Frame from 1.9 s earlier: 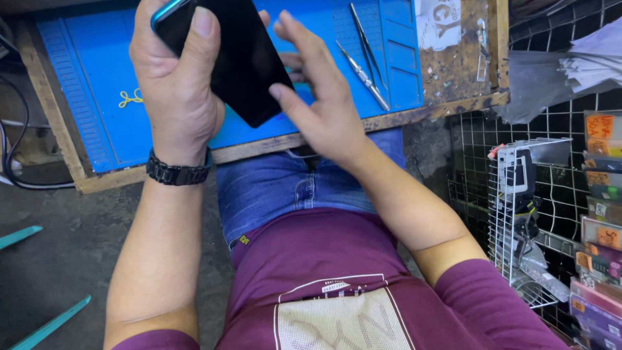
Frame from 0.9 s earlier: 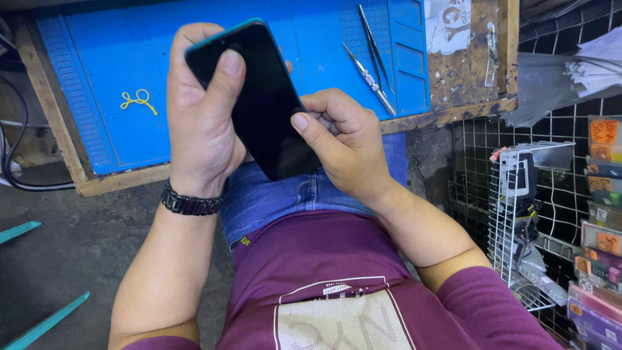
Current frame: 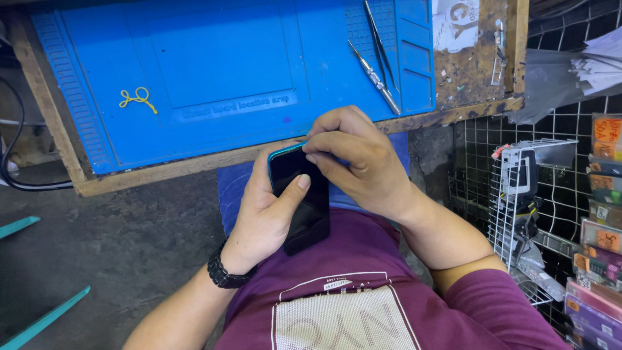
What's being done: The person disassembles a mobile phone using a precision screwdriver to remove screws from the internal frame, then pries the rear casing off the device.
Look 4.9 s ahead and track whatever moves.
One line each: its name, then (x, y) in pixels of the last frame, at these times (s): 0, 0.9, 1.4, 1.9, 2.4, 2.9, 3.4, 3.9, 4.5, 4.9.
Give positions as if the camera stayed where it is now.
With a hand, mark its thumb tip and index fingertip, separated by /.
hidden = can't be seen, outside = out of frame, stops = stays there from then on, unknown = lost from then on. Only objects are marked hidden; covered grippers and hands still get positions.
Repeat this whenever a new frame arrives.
teal smartphone with black screen: (301, 199) (309, 215) (309, 210) (309, 209) (306, 211) (304, 207) (308, 225) (309, 223) (312, 227) (321, 222)
left hand: (307, 180)/(300, 148) (274, 191)/(310, 167) (271, 193)/(304, 169) (283, 199)/(283, 175) (285, 189)/(280, 183) (275, 201)/(268, 186) (302, 223)/(299, 217) (295, 221)/(293, 216) (286, 220)/(285, 217) (312, 244)/(297, 232)
right hand: (314, 161)/(311, 150) (324, 186)/(328, 168) (345, 174)/(335, 167) (330, 194)/(316, 171) (321, 182)/(317, 173) (317, 194)/(314, 190) (325, 224)/(318, 212) (335, 219)/(327, 207) (339, 218)/(341, 211) (337, 217)/(339, 206)

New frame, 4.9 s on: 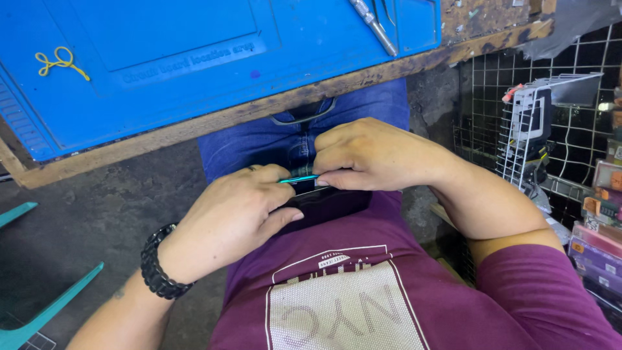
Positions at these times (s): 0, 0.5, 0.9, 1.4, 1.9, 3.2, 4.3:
teal smartphone with black screen: (307, 197) (299, 202) (303, 207) (312, 206) (316, 209) (334, 193) (339, 197)
left hand: (298, 222)/(281, 209) (288, 227)/(274, 222) (303, 194)/(306, 185) (318, 191)/(318, 185) (325, 189)/(312, 189) (324, 196)/(329, 181) (333, 197)/(338, 192)
right hand: (325, 190)/(328, 178) (325, 193)/(336, 181) (322, 192)/(327, 182) (348, 188)/(336, 177) (340, 192)/(350, 183) (369, 177)/(364, 170) (368, 192)/(364, 182)

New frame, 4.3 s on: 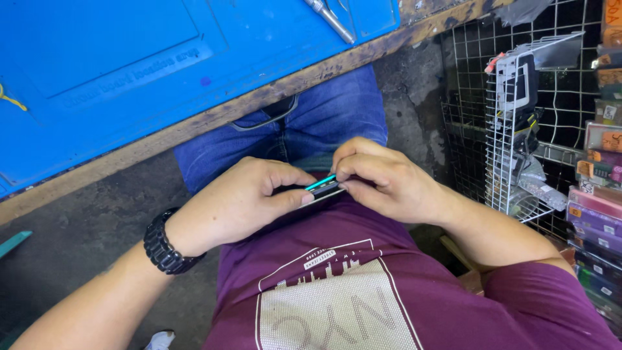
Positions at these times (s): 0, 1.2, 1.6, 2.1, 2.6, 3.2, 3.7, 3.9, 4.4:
teal smartphone with black screen: (317, 193) (312, 191) (306, 186) (297, 185) (294, 183) (300, 169) (165, 62) (151, 41) (149, 18)
left hand: (310, 194)/(316, 188) (307, 194)/(304, 186) (299, 186)/(302, 178) (289, 188)/(281, 183) (285, 197)/(276, 181) (276, 187)/(262, 155) (223, 112)/(67, 24) (206, 87)/outside (224, 77)/outside
right hand: (346, 185)/(339, 176) (336, 177)/(334, 170) (340, 178)/(328, 159) (337, 167)/(330, 163) (334, 164)/(320, 149) (342, 183)/(330, 153) (267, 168)/(266, 126) (261, 159)/(244, 104) (246, 107)/outside

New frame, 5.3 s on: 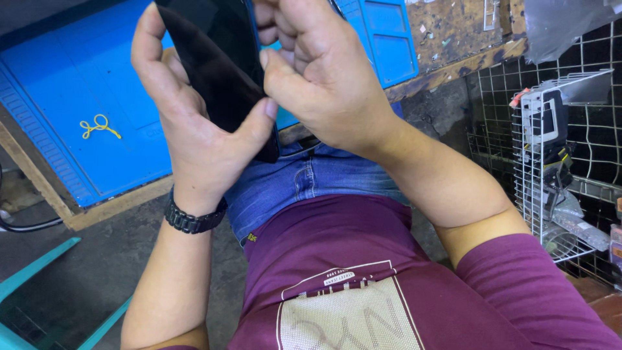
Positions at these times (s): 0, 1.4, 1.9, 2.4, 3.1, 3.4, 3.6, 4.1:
teal smartphone with black screen: (225, 60) (221, 68) (206, 75) (191, 83) (212, 86) stops
left hand: (278, 105)/(162, 27) (248, 84)/(174, 4) (186, 82)/(185, 27) (168, 102)/(200, 44) (186, 105)/(214, 37) (190, 106)/(213, 42) (194, 106)/(215, 46) (200, 109)/(205, 44)
right hand: (270, 64)/(248, 9) (244, 81)/(238, 39) (257, 144)/(246, 80) (241, 172)/(222, 136) (262, 151)/(246, 129) (260, 151)/(243, 129) (276, 163)/(247, 136) (254, 193)/(246, 112)

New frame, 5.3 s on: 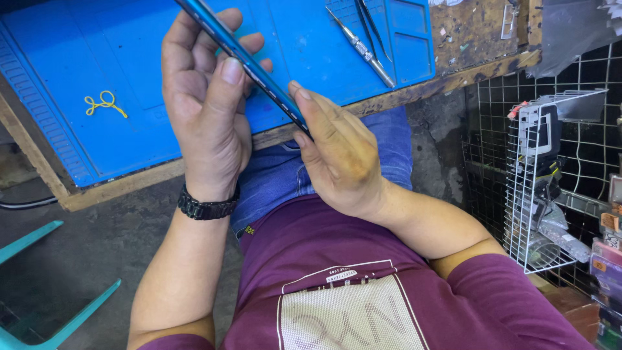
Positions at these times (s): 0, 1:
teal smartphone with black screen: (248, 63) (264, 112)
left hand: (234, 67)/(197, 12) (230, 130)/(221, 117)
right hand: (299, 129)/(301, 87) (318, 109)/(302, 89)

